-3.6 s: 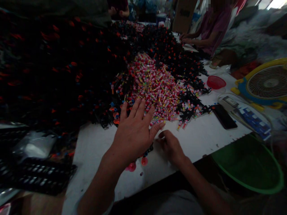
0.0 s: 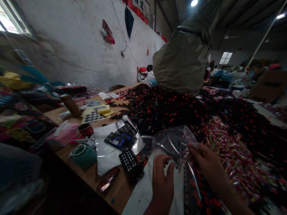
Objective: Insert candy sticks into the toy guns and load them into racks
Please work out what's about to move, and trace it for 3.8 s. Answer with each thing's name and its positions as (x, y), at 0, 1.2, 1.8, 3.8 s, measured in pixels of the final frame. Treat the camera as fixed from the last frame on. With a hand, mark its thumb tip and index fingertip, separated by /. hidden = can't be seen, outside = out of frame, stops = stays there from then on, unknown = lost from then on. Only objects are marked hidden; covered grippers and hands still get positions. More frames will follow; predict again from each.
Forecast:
rack filled with toy guns: (200, 191) (200, 191) (200, 191) outside
clear plastic bag: (173, 145) (192, 128) (195, 142) (189, 192)
left hand: (174, 164)/(174, 161) (184, 117)/(182, 120) (186, 162)/(188, 155) outside
right hand: (189, 148)/(187, 150) (211, 124)/(209, 122) (216, 173)/(210, 164) outside

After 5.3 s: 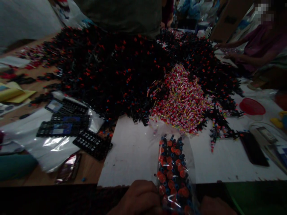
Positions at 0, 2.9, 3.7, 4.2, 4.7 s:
rack filled with toy guns: (173, 173) outside hidden hidden hidden
clear plastic bag: (175, 166) outside hidden hidden hidden
black plastic grid rack: (92, 144) (92, 144) (88, 146) (121, 150) (157, 155)
black toy gun with orange tip: hidden hidden hidden (234, 131) (221, 135)
left hand: (159, 204)/(161, 207) outside (106, 152)/(90, 147) unknown

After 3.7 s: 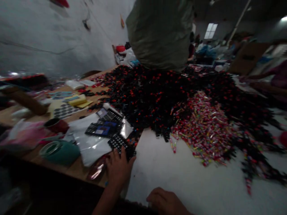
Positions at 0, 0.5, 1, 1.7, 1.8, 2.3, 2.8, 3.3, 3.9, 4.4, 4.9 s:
black plastic grid rack: (121, 146) (147, 157) (181, 171) (190, 186) (190, 191) (192, 174) (194, 174) (194, 174) (194, 180) (195, 183) (197, 176)
black toy gun with orange tip: hidden (279, 164) (260, 167) (185, 145) (179, 148) (176, 145) (178, 144) (181, 147) (190, 148) (195, 148) (198, 145)
black toy gun with orange tip: hidden hidden hidden hidden hidden hidden (244, 147) (241, 168) (209, 144) (204, 148) (200, 150)
right hand: (153, 208)/(146, 203) (230, 165)/(224, 157) (241, 169)/(246, 172) (175, 152)/(174, 149) (174, 154)/(173, 152) (245, 144)/(258, 142) (236, 151)/(234, 145) (233, 184)/(237, 189) (190, 152)/(189, 151) (186, 157)/(184, 154) (220, 155)/(223, 158)

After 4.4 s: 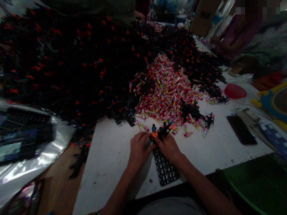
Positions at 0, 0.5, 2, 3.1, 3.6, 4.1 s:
black plastic grid rack: (165, 162) (166, 155) (167, 155) (166, 158) (163, 156) (167, 154)
black toy gun with orange tip: (164, 130) (157, 137) stops
black toy gun with orange tip: hidden (189, 119) (156, 123) stops
black toy gun with orange tip: hidden hidden hidden (177, 136) (160, 139) (165, 143)
left hand: (153, 143)/(151, 134) (155, 142)/(150, 132) (156, 143)/(151, 133) (159, 148)/(151, 132) (153, 145)/(150, 132) (158, 147)/(150, 131)
right hand: (155, 138)/(152, 136) (185, 123)/(187, 125) (176, 121)/(173, 121) (159, 139)/(159, 137) (154, 141)/(151, 139) (193, 118)/(195, 120)

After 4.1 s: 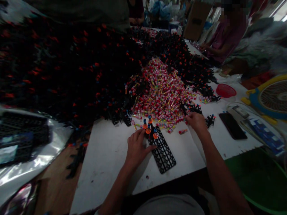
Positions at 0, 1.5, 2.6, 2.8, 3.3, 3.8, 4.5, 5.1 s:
black toy gun with orange tip: (186, 111) (145, 130) (145, 130) hidden hidden hidden hidden hidden
black toy gun with orange tip: hidden (198, 114) (154, 126) (154, 126) hidden hidden hidden hidden
black toy gun with orange tip: (210, 121) (210, 121) (210, 121) (210, 121) (205, 120) (210, 125) (217, 126) (168, 142)
left hand: (154, 145)/(146, 130) (154, 147)/(147, 130) (149, 145)/(144, 132) unknown
right hand: (187, 116)/(189, 119) (195, 119)/(198, 119) (167, 128)/(166, 124) (199, 120)/(202, 120) (203, 127)/(203, 130) (203, 129)/(204, 131) (196, 135)/(195, 132) (157, 143)/(158, 140)

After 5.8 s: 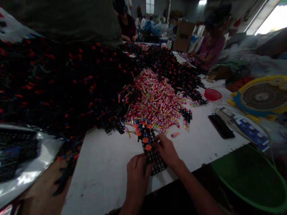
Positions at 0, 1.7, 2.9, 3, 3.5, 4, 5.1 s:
black toy gun with orange tip: (186, 115) hidden (185, 114) (185, 114) (158, 137) (149, 153) (144, 153)
left hand: (150, 161)/(148, 156) (161, 125)/(154, 119) (155, 120)/(149, 126) unknown
right hand: (155, 139)/(155, 139) (153, 143)/(153, 138) (184, 119)/(187, 120) (185, 121)/(188, 121) (149, 145)/(149, 144) (144, 151)/(143, 150) (175, 126)/(174, 121)

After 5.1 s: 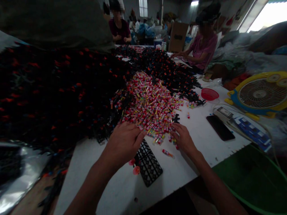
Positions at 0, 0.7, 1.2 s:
left hand: (147, 134)/(141, 140) (58, 166)/(55, 180) outside/(21, 167)
right hand: (172, 133)/(171, 126) (128, 150)/(129, 133) (98, 155)/(96, 139)

